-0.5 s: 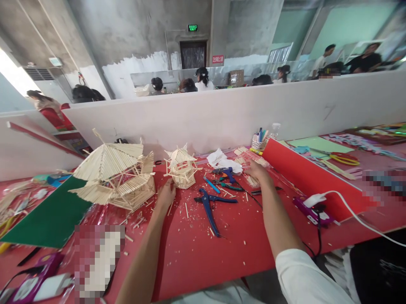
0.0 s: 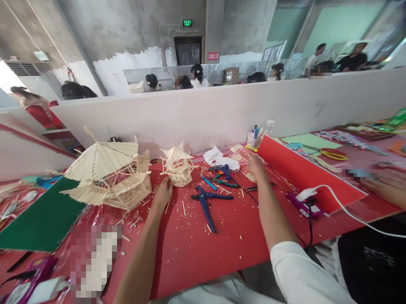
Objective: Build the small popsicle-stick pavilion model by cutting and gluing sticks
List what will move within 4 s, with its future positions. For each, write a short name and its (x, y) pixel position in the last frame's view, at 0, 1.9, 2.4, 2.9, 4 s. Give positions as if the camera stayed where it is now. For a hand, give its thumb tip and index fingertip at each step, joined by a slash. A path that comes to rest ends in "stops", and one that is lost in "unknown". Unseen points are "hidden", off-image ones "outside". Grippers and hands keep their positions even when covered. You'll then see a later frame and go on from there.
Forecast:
right hand: (249, 165)/(244, 156) (238, 168)/(244, 165) (242, 163)/(249, 155) (235, 172)/(238, 170) unknown

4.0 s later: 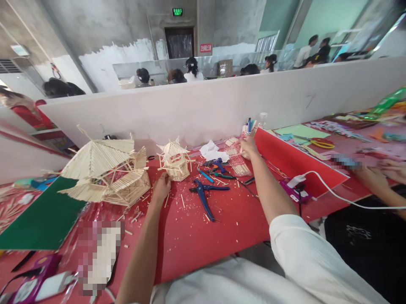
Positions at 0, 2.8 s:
left hand: (169, 178)/(170, 173) (181, 279)/(196, 261)

